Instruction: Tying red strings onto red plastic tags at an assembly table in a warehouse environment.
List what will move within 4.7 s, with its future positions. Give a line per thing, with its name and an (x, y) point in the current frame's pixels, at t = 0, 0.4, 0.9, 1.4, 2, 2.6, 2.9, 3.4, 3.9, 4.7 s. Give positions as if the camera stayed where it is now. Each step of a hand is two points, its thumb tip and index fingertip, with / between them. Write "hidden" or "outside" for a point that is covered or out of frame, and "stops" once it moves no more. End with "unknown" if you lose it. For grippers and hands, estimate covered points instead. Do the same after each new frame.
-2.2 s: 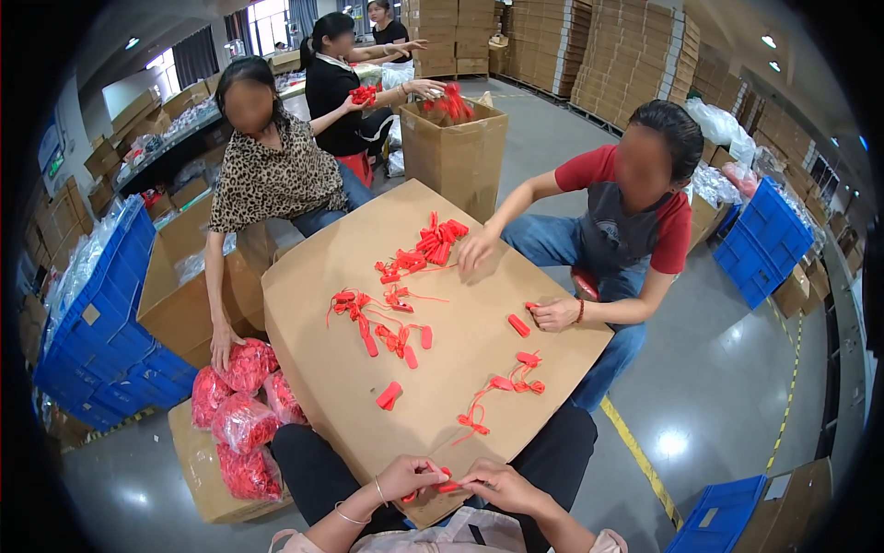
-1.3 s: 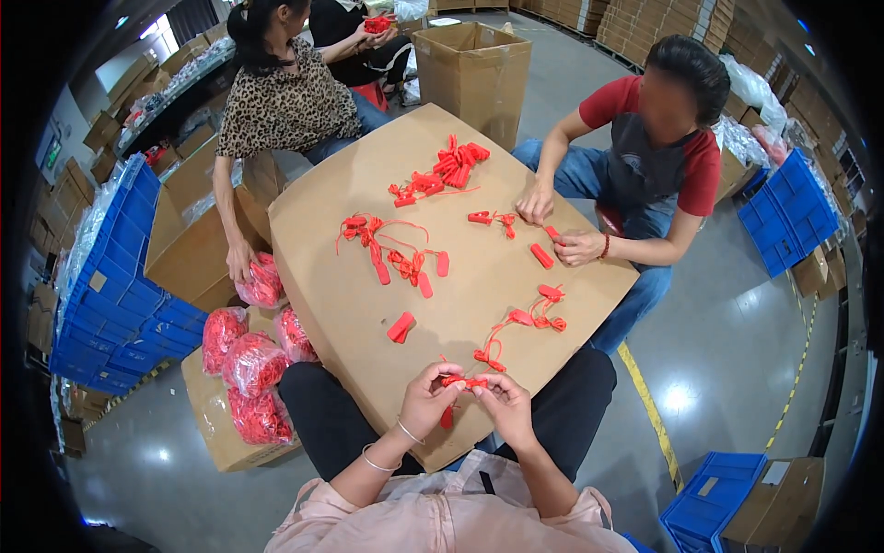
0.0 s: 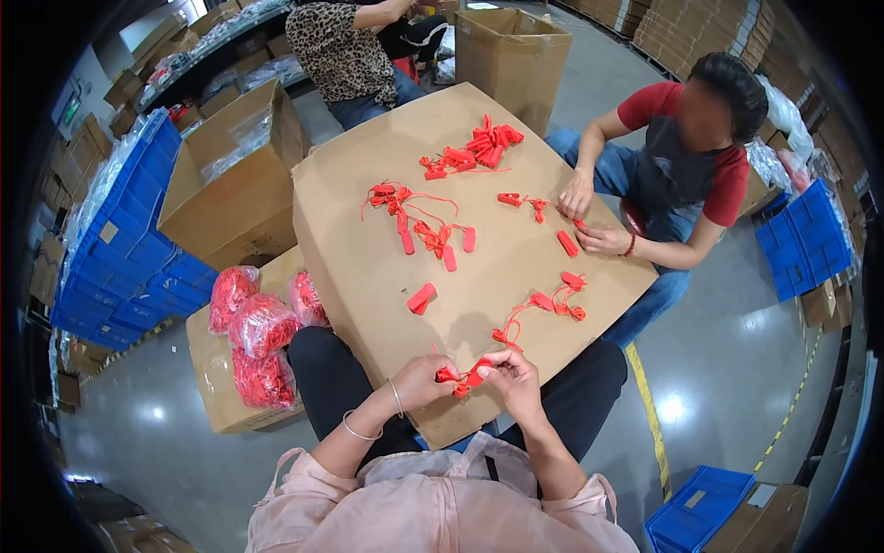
red bundled string with plastic tag: (512, 325) (512, 325) (512, 325) (512, 325) (512, 325) (512, 325) (513, 324) (499, 345) (493, 359) (492, 360)
red plastic tag: (420, 296) (420, 296) (420, 296) (420, 296) (425, 292) (423, 289) (418, 286) (421, 275) (417, 272) (408, 267)
red plastic tag: (424, 301) (424, 301) (424, 301) (424, 301) (427, 296) (423, 293) (419, 291) (421, 280) (422, 278) (415, 274)
left hand: (452, 387)/(454, 378) (459, 382)/(464, 376) (445, 364)/(452, 355) (421, 365)/(429, 363) (428, 307)/(420, 294) (420, 297)/(409, 291) (419, 295)/(413, 285) (417, 283)/(416, 272) (411, 277)/(408, 271) (401, 273)/(396, 269)
right hand: (482, 371)/(484, 360) (478, 375)/(479, 368) (489, 367)/(478, 377) (486, 79)/(480, 82) (464, 390)/(455, 386) (496, 366)/(497, 354) (492, 364)/(496, 357) (439, 412)/(444, 409) (432, 420)/(435, 417) (426, 413)/(429, 410)

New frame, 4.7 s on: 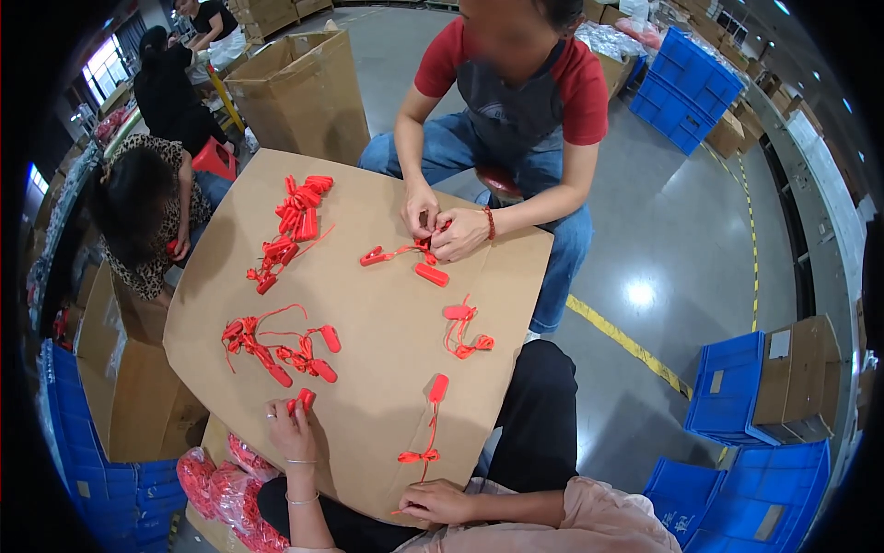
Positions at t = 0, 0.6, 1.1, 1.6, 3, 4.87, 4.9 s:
red bundled string with plastic tag: (427, 440) (426, 440) (430, 440) (430, 439) (409, 469) (426, 447) (425, 448)
red plastic tag: (293, 406) (351, 454) (382, 482) (383, 489) (386, 515) (403, 506) (401, 507)
left hand: (296, 406)/(290, 404) (366, 452)/(365, 453) (399, 483)/(395, 486) (397, 484)/(397, 488) (415, 492)/(407, 475) (404, 487)/(409, 471) (403, 487)/(406, 471)
right hand: (406, 512)/(407, 506) (405, 500)/(402, 495) (410, 482)/(409, 477) (409, 486)/(409, 481) (425, 482)/(424, 479) (418, 497)/(416, 489) (418, 498)/(416, 491)

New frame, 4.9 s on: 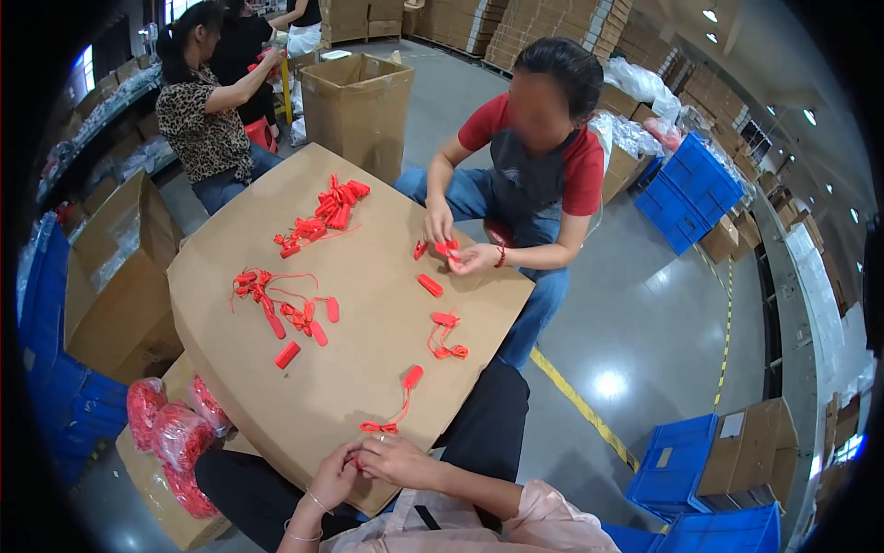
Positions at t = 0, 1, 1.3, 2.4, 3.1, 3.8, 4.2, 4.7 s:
red bundled string with plastic tag: (391, 418) (392, 422) (397, 411) (355, 459) (367, 460) (356, 454) (353, 457) (351, 444)
red plastic tag: (355, 463) (349, 432) (349, 440) (349, 466) (364, 473) (343, 427) (344, 423) (344, 418)
left hand: (355, 460)/(362, 447) (354, 443)/(349, 421) (359, 445)/(352, 421) (348, 439)/(358, 440) (365, 461)/(371, 458) (335, 427)/(342, 430) (325, 417)/(330, 418) (340, 420)/(344, 421)
right hand: (367, 472)/(368, 464) (347, 467)/(356, 460) (350, 460)/(358, 455) (364, 455)/(361, 448) (372, 436)/(366, 438) (359, 446)/(356, 436) (356, 446)/(337, 426) (358, 430)/(355, 423)

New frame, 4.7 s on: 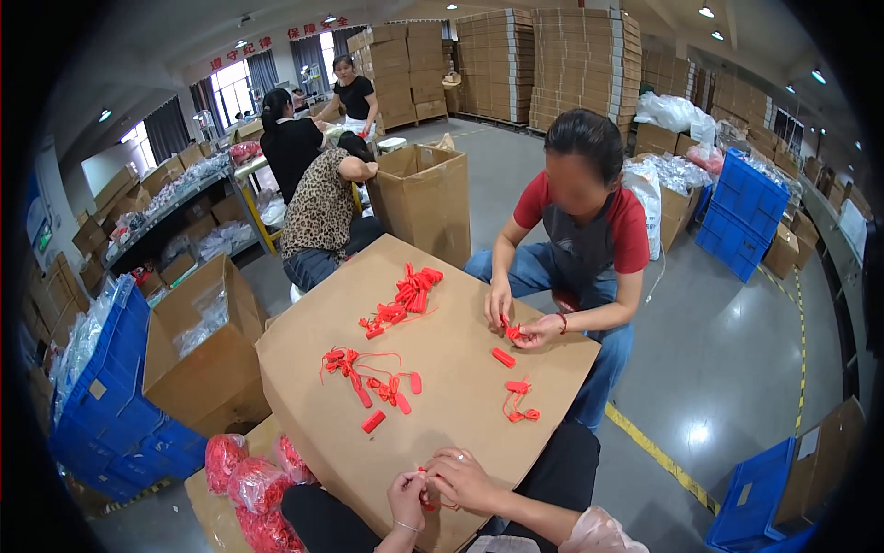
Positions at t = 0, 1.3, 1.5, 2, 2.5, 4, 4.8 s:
red bundled string with plastic tag: (427, 495) (437, 507) (438, 506) (439, 505) (441, 505) (440, 509) (453, 517)
red plastic tag: (423, 473) (430, 512) (431, 512) (434, 508) (433, 510) (424, 515) (441, 528)
left hand: (419, 475)/(423, 476) (433, 495)/(435, 494) (433, 497)/(435, 496) (432, 496)/(432, 495) (431, 500)/(433, 499) (420, 495)/(426, 499) (440, 522)/(443, 528)
right hand: (435, 482)/(432, 476) (441, 493)/(436, 492) (442, 494)/(439, 493) (437, 499)/(439, 494) (440, 498)/(437, 494) (442, 518)/(437, 511) (462, 521)/(455, 522)

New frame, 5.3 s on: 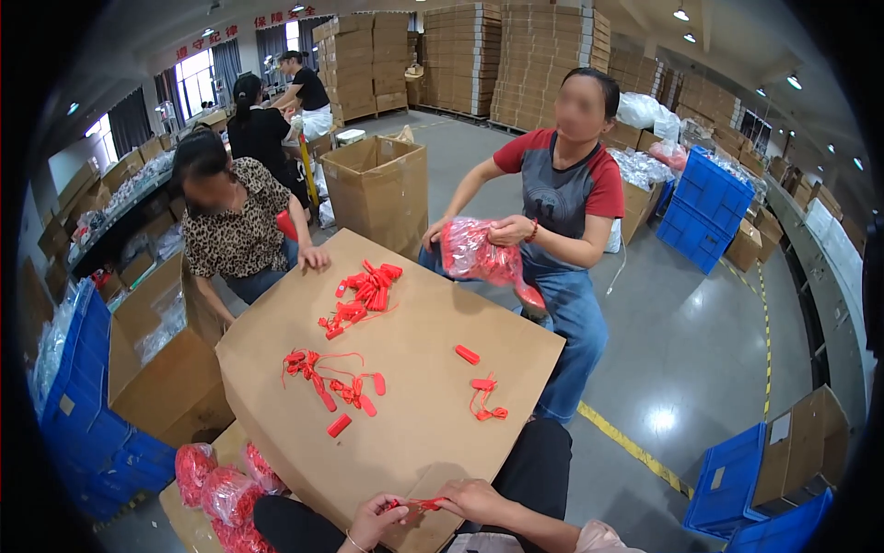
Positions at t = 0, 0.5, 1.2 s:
red plastic tag: (394, 505) (401, 496) (407, 484)
right hand: (439, 511)/(438, 501) (432, 498)/(428, 501) (422, 483)/(414, 485)

